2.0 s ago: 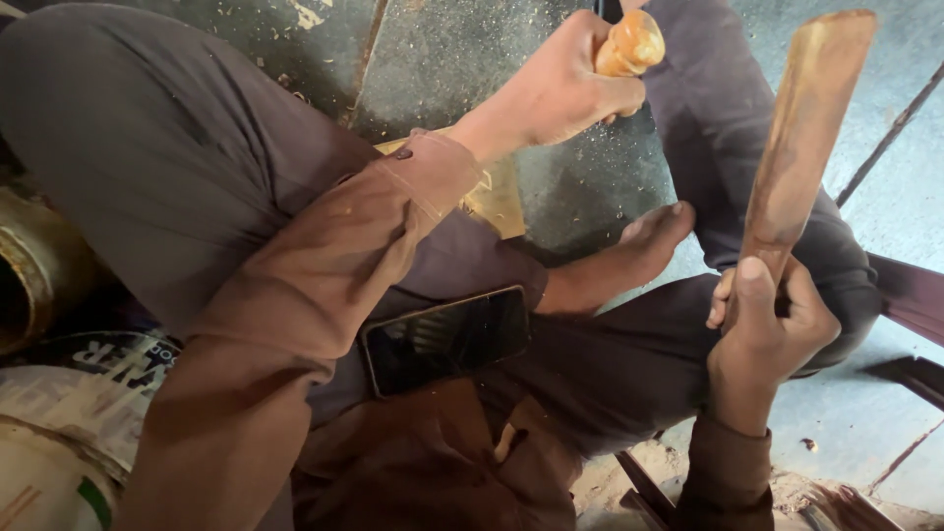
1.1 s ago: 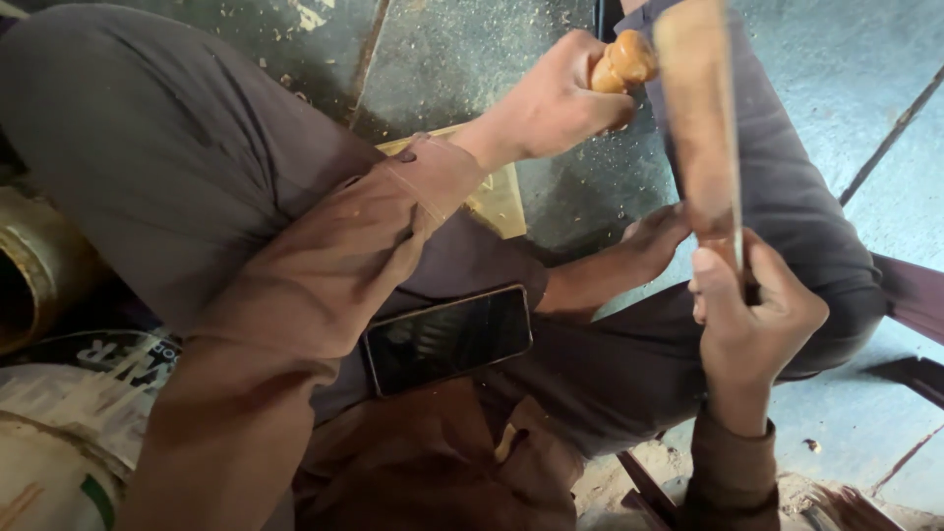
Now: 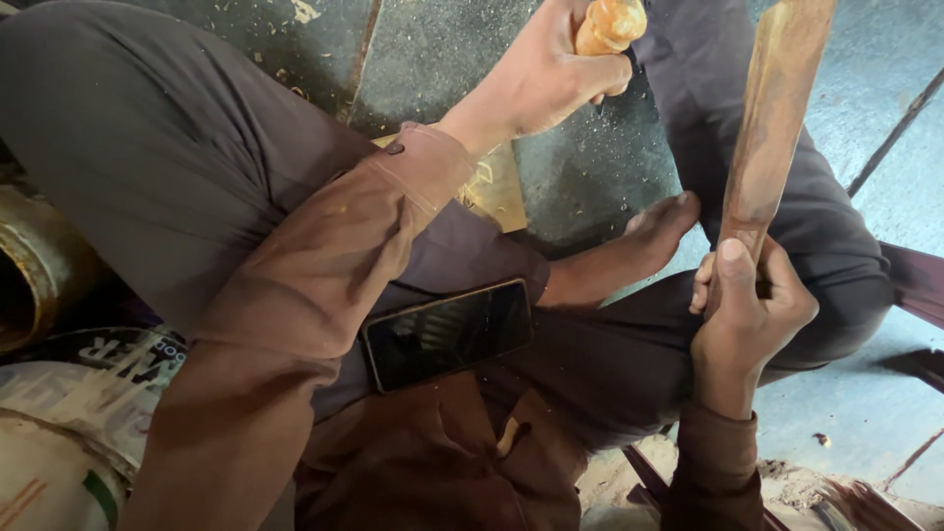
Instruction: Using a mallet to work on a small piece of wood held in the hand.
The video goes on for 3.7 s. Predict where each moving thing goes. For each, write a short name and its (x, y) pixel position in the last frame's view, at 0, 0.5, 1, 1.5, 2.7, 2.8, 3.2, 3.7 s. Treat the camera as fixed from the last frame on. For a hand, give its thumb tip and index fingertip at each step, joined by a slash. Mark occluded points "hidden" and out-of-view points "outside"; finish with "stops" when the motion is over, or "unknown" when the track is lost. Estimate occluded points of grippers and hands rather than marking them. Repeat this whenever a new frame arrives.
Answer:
flat wooden mallet: (771, 130) (769, 127) (759, 131) (763, 123) (695, 171) (727, 173) (747, 182) (778, 232)
chisel with turned wooden handle: (606, 30) (624, 48) (628, 61) (647, 120) (637, 99) (635, 93) (636, 96) (639, 102)
left hand: (625, 75)/(621, 64) (636, 97)/(620, 103) (635, 109)/(620, 115) (636, 160)/(639, 114) (623, 143)/(650, 102) (620, 138)/(647, 105) (621, 136)/(642, 114) (627, 143)/(655, 109)
right hand: (735, 238)/(719, 238) (730, 237)/(714, 241) (727, 237)/(713, 233) (724, 230)/(705, 240) (673, 289)/(685, 274) (678, 285)/(670, 292) (699, 284)/(686, 311) (743, 294)/(727, 323)

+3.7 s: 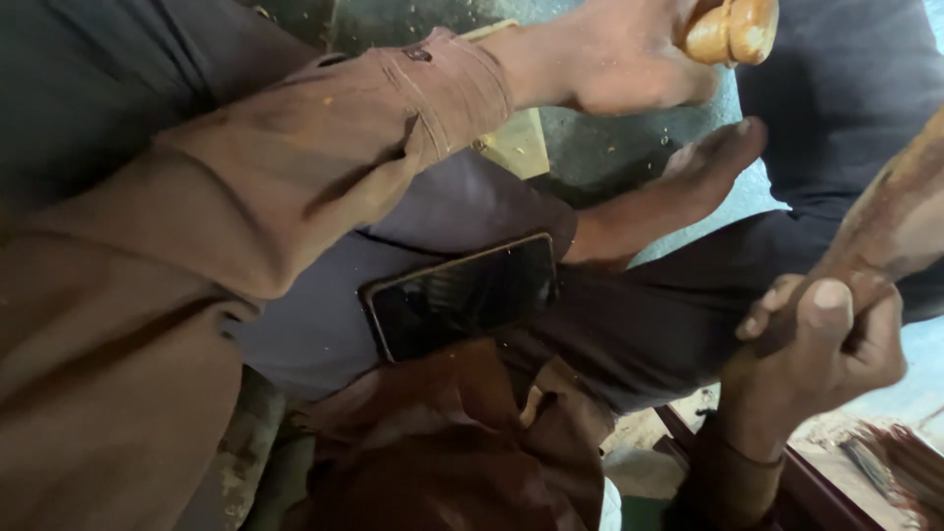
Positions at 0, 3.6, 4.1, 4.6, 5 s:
flat wooden mallet: (900, 214) (816, 176) (813, 159) (799, 116) (894, 195)
chisel with turned wooden handle: (723, 32) hidden hidden (643, 19) outside
right hand: (839, 291)/(806, 321) (740, 274)/(727, 273) (735, 259)/(724, 260) (725, 251)/(722, 248) (814, 292)/(781, 274)

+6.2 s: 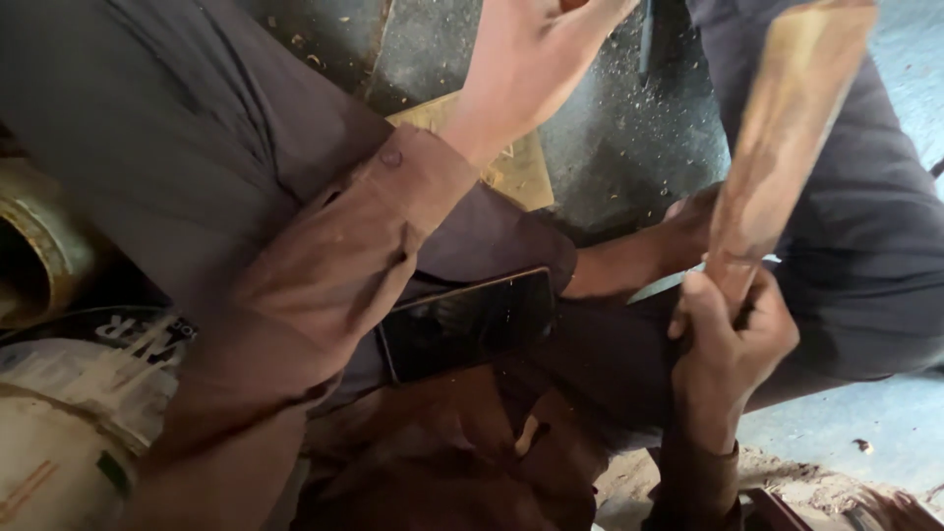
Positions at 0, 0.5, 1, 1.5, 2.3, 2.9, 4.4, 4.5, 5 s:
flat wooden mallet: (774, 148) (695, 128) (714, 117) (725, 99) (803, 65) (773, 80) (893, 131) (887, 129) (872, 130)
chisel with turned wooden handle: (572, 3) outside outside outside (622, 4) outside outside outside (663, 21)
left hand: outside/(577, 31) (650, 21)/(630, 20) (653, 1)/(624, 10) (649, 22)/(630, 36) (656, 6)/(644, 25) (656, 39)/outside (660, 45)/(660, 30) (659, 49)/(663, 23) (660, 80)/(658, 61)
right hand: (708, 273)/(710, 271) (618, 249)/(633, 243) (629, 239)/(639, 239) (631, 232)/(642, 236) (858, 179)/(836, 199) (834, 196)/(819, 209) (850, 239)/(817, 254) (842, 238)/(807, 254) (829, 225)/(801, 245)

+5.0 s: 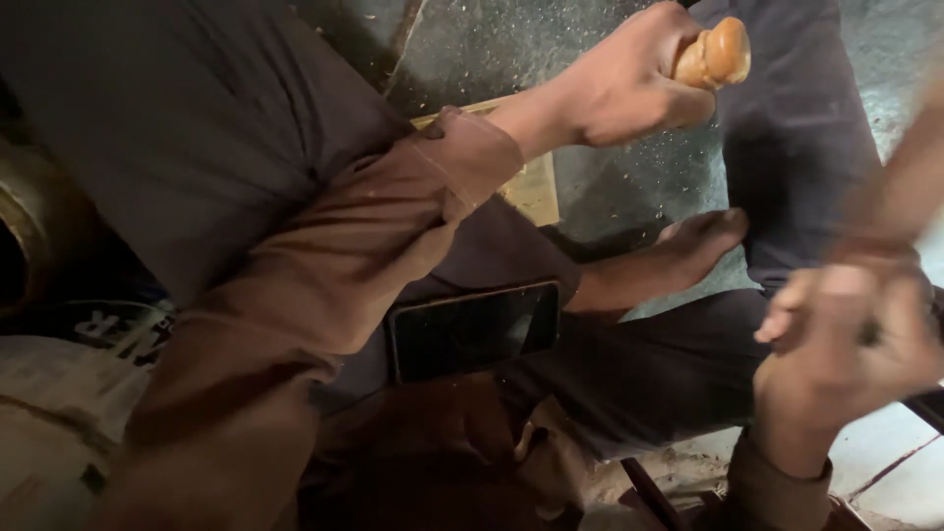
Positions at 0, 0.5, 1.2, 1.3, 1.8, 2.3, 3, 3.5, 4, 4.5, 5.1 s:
flat wooden mallet: (907, 184) (894, 143) (787, 120) (809, 134) (774, 121) (915, 201) (791, 157) (907, 242) (902, 243) (910, 268) (818, 126)
chisel with turned wooden handle: (708, 58) (706, 48) (714, 38) (707, 46) (699, 45) (694, 23) (699, 64) (701, 64) (711, 48) (708, 50) (702, 58)
left hand: (699, 113)/(697, 95) (694, 99)/(679, 93) (709, 93)/(719, 58) (700, 92)/(713, 61) (692, 98)/(702, 68) (700, 79)/(710, 34) (687, 117)/(679, 108) (697, 116)/(694, 107) (707, 107)/(689, 110) (690, 113)/(690, 104) (682, 116)/(696, 98)
right hand: (861, 269)/(826, 285) (813, 251)/(781, 260) (797, 257)/(765, 261) (785, 260)/(761, 284) (792, 269)/(771, 269) (864, 297)/(809, 310) (778, 287)/(781, 281) (870, 318)/(828, 305) (863, 314)/(813, 324) (889, 315)/(854, 311) (786, 269)/(773, 274)

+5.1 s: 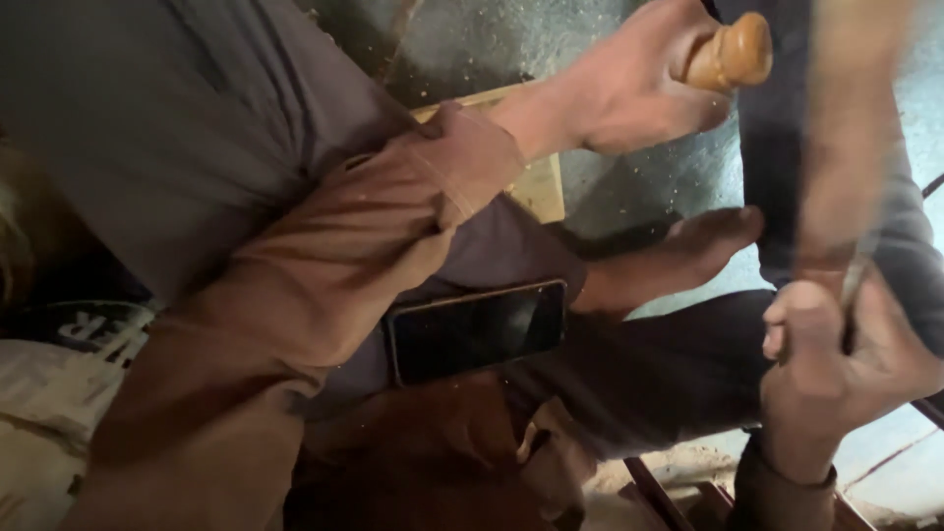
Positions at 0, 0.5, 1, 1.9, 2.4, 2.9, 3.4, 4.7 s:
flat wooden mallet: (848, 133) (856, 188) (890, 242) (851, 197) (835, 192) (835, 181) (841, 194) (867, 181)
chisel with turned wooden handle: (724, 56) (717, 76) (708, 77) (724, 40) (660, 4) outside (667, 18) (739, 152)
left hand: (700, 118)/(716, 98) (702, 126)/(729, 94) (680, 131)/(659, 127) (721, 96)/(728, 66) (717, 21)/(663, 62) (729, 22)/(692, 28) (715, 53)/(653, 73) (714, 190)/(695, 181)
right hand: (807, 283)/(792, 286) (798, 304)/(790, 277) (843, 329)/(794, 336) (798, 308)/(749, 314) (778, 302)/(742, 298) (778, 288)/(745, 285) (787, 295)/(765, 279) (809, 289)/(757, 296)

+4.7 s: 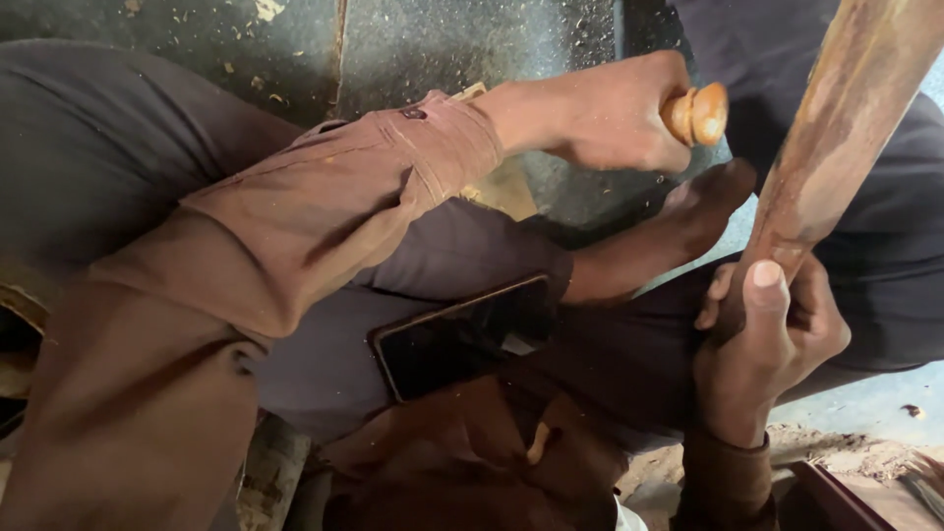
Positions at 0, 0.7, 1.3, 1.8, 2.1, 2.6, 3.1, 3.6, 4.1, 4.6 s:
flat wooden mallet: (838, 125) (826, 136) (822, 141) (814, 139) (767, 199) (786, 200) (829, 205) (829, 193) (809, 199) (763, 181)
left hand: (672, 161)/(651, 155) (676, 162)/(665, 155) (669, 160)/(656, 155) (666, 151)/(663, 146) (657, 178)/(670, 160) (656, 157)/(648, 152) (670, 165)/(662, 162) (662, 159)/(640, 149) (657, 163)/(663, 160) (656, 148)/(669, 136)
right hand: (779, 264)/(740, 269) (768, 275)/(734, 274) (767, 273)/(737, 270) (760, 268)/(732, 268) (698, 322)/(668, 331) (707, 332)/(679, 337) (764, 335)/(725, 344) (762, 323)/(725, 318) (710, 327)/(692, 335) (699, 314)/(683, 313)

